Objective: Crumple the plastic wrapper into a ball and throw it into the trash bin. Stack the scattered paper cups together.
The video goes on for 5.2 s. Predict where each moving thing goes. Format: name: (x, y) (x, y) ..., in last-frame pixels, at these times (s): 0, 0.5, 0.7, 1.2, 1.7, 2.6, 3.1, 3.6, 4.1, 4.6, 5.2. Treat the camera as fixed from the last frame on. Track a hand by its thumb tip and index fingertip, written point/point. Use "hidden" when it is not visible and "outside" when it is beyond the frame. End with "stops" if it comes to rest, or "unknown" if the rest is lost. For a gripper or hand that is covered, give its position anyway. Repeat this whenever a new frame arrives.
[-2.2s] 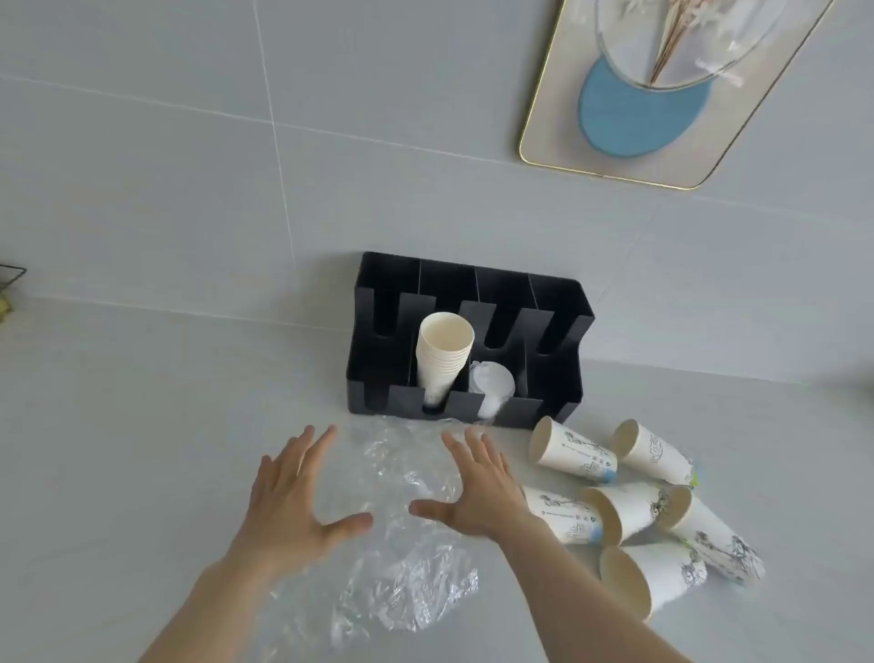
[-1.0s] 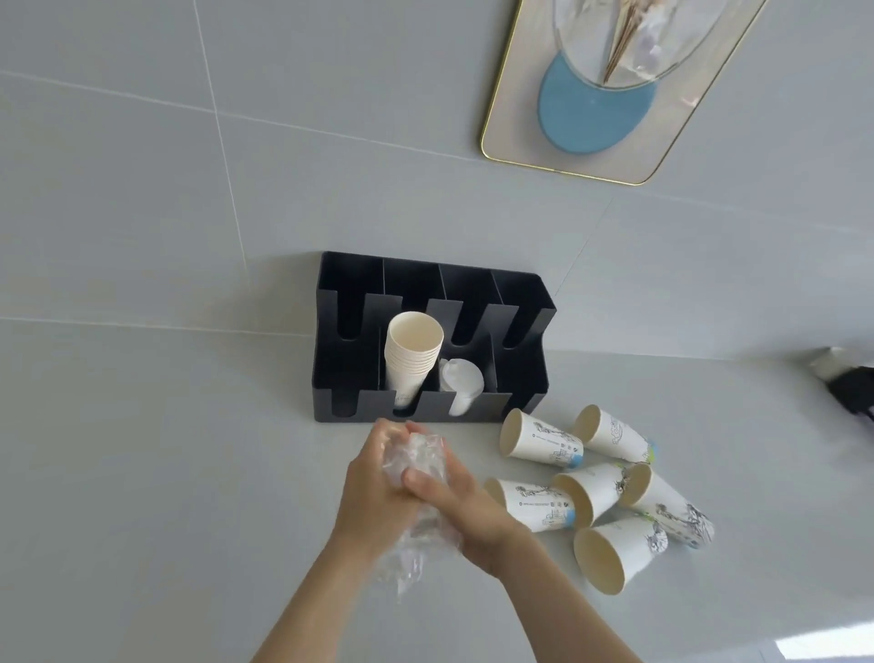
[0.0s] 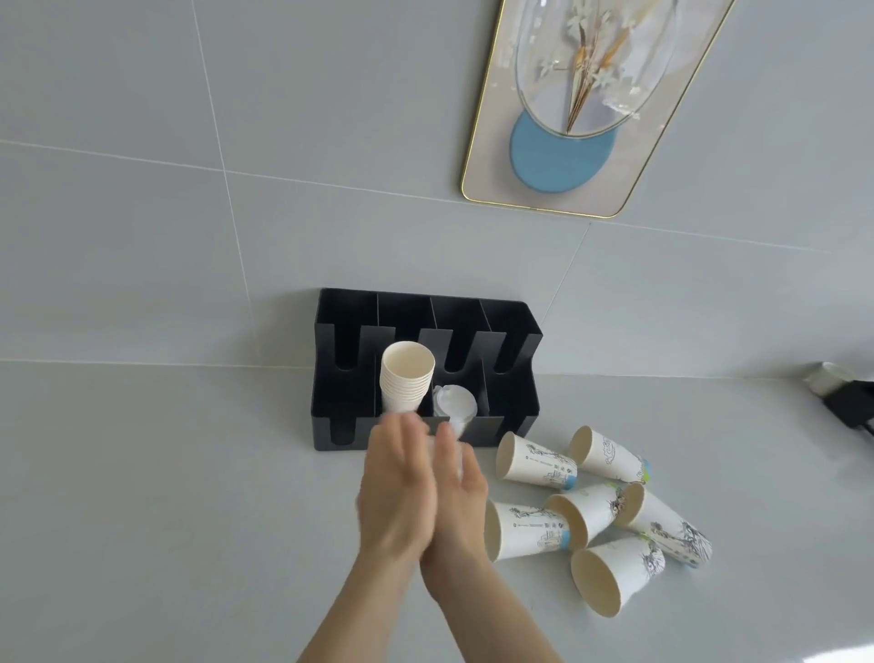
clear plastic wrapper: (432, 458) (460, 475) (476, 465) (369, 572) outside outside outside outside outside hidden hidden
left hand: (427, 418)/(430, 430) (444, 432)/(455, 443) (448, 406)/(463, 442) (306, 529)/(332, 532) outside outside outside outside outside (221, 593)/(188, 539) (558, 516)/(532, 457)
right hand: (434, 428)/(414, 448) (471, 417)/(405, 438) (479, 418)/(419, 440) (351, 560)/(338, 536) outside outside outside outside outside (321, 555)/(326, 493) (612, 540)/(620, 492)

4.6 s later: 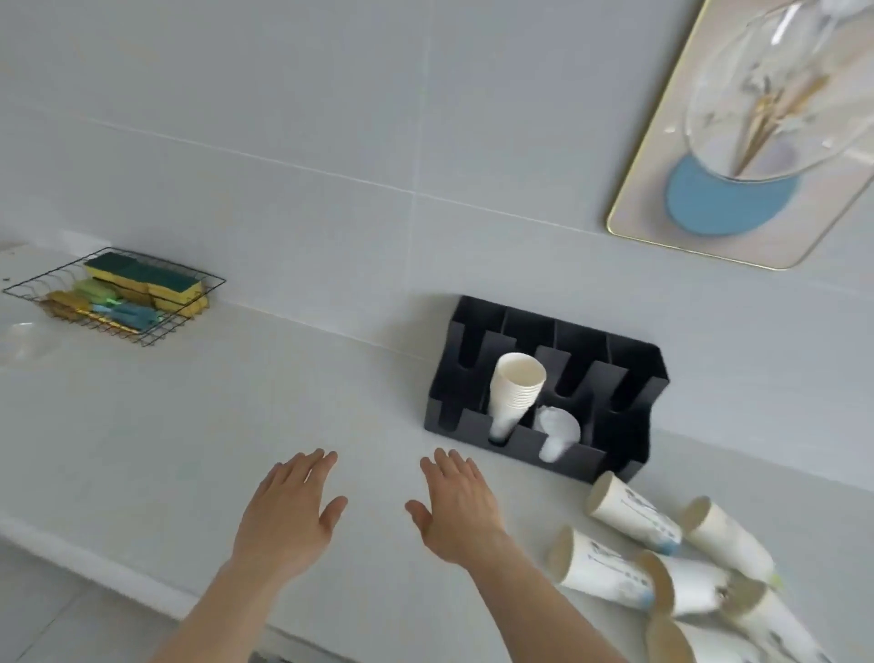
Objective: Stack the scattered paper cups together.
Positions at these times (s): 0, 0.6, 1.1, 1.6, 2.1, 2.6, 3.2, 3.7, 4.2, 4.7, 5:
white printed paper cup: (601, 569) (601, 569) (574, 580) (563, 564) (602, 598) (594, 589) stops
white printed paper cup: (696, 645) (696, 645) (708, 654) (714, 623) (743, 540) (643, 577) (636, 578) (638, 582) hidden hidden hidden
white printed paper cup: (772, 623) (772, 623) (772, 623) (772, 623) (772, 623) (772, 623) (781, 653) (727, 520) (647, 573) stops
white printed paper cup: (680, 584) (680, 584) (680, 584) (680, 584) (680, 584) (680, 584) (680, 584) (680, 584) (680, 584) (705, 629) (699, 588)
left hand: (342, 487)/(331, 443) (643, 564)/(628, 496) (586, 627)/(586, 550) (596, 586)/(589, 504) (669, 629)/(636, 518) (669, 638)/(622, 525) (659, 635)/(626, 540) (666, 631)/(631, 541) (664, 630)/(624, 524) (666, 635)/(625, 536) (668, 633)/(627, 534)
right hand: (413, 493)/(427, 450) (706, 618)/(733, 576) outside/(672, 622) outside/(724, 598) (752, 566)/(771, 503) (666, 596)/(658, 543) outside/(781, 620) (726, 552)/(752, 484) (657, 601)/(658, 537) outside/(674, 597) (706, 626)/(723, 551)

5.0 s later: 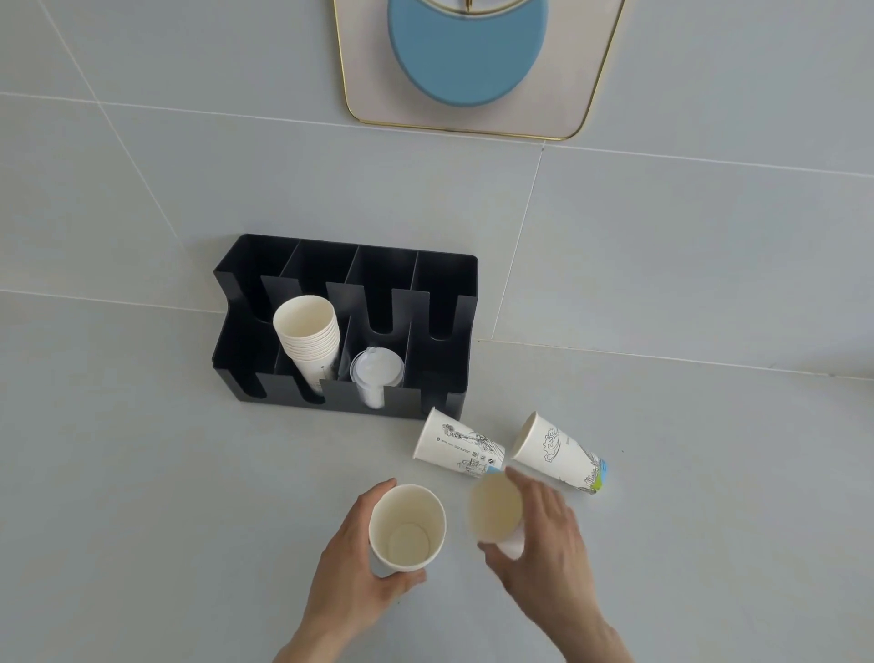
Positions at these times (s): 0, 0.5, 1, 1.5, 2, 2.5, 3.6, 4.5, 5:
white printed paper cup: (500, 513) (420, 495) (407, 521) (408, 521) (408, 519) (410, 532) hidden hidden hidden
white printed paper cup: (459, 446) (459, 446) (459, 446) (450, 440) (451, 468) (428, 473) (426, 516) (413, 523) hidden
white printed paper cup: (559, 454) (559, 454) (559, 454) (559, 454) (559, 454) (559, 454) (546, 441) (447, 446) (410, 516)
left hand: (429, 584)/(396, 486) (432, 577)/(402, 495) (428, 577)/(385, 472) (430, 583)/(398, 486) (433, 581)/(397, 485) (436, 578)/(400, 487) (432, 586)/(403, 487) (434, 574)/(398, 485) (431, 567)/(402, 492)
right hand: (483, 559)/(503, 478) (408, 531)/(441, 439) (407, 554)/(430, 471) (452, 456)/(465, 408) (447, 495)/(465, 457) (415, 522)/(461, 416) (526, 452)/(552, 408) (429, 494)/(477, 401) (394, 569)/(424, 464)

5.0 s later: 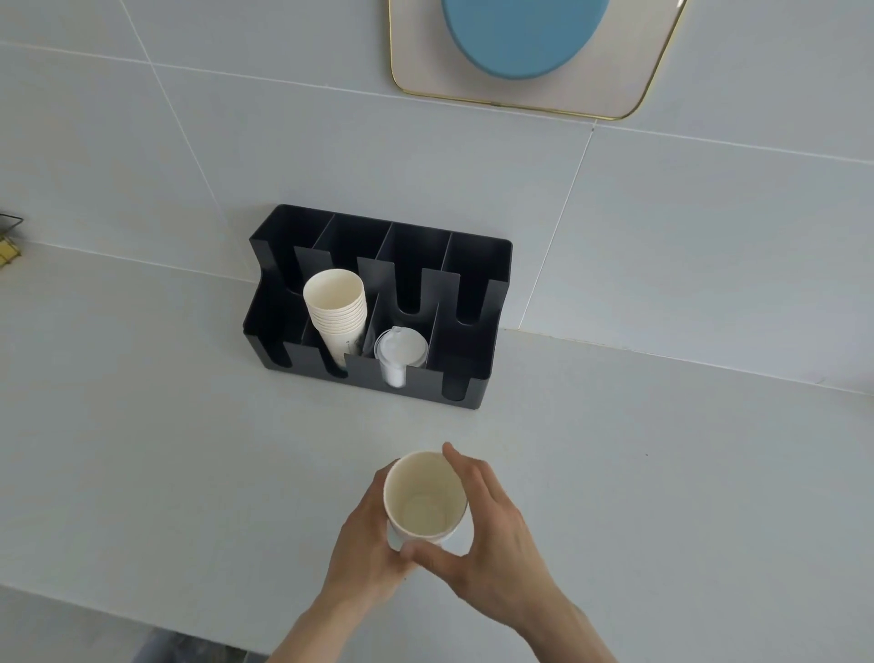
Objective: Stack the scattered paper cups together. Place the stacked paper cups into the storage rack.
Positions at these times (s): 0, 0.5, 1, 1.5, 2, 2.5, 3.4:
white printed paper cup: (422, 511) (424, 514) (427, 507) (420, 490) (323, 272) (295, 237) (323, 292)
white printed paper cup: hidden hidden hidden hidden (328, 257) (299, 223) (324, 287)
white printed paper cup: hidden hidden hidden hidden (329, 251) (300, 218) (325, 283)
white printed paper cup: hidden hidden hidden hidden (332, 245) (302, 212) (327, 279)
white printed paper cup: hidden hidden hidden hidden (324, 232) (295, 200) (320, 268)
white printed paper cup: (425, 495) (428, 498) (427, 497) (422, 479) (338, 229) (307, 195) (332, 269)
left hand: (441, 547)/(418, 470) (453, 551)/(417, 461) (373, 476)/(375, 477) (391, 463)/(402, 470) (299, 202)/(317, 228) (272, 169)/(287, 192) (299, 261)/(304, 261)
right hand: (405, 545)/(442, 445) (416, 526)/(449, 445) (465, 482)/(472, 486) (461, 491)/(448, 507) (382, 220)/(362, 241) (341, 183)/(331, 201) (356, 271)/(353, 269)

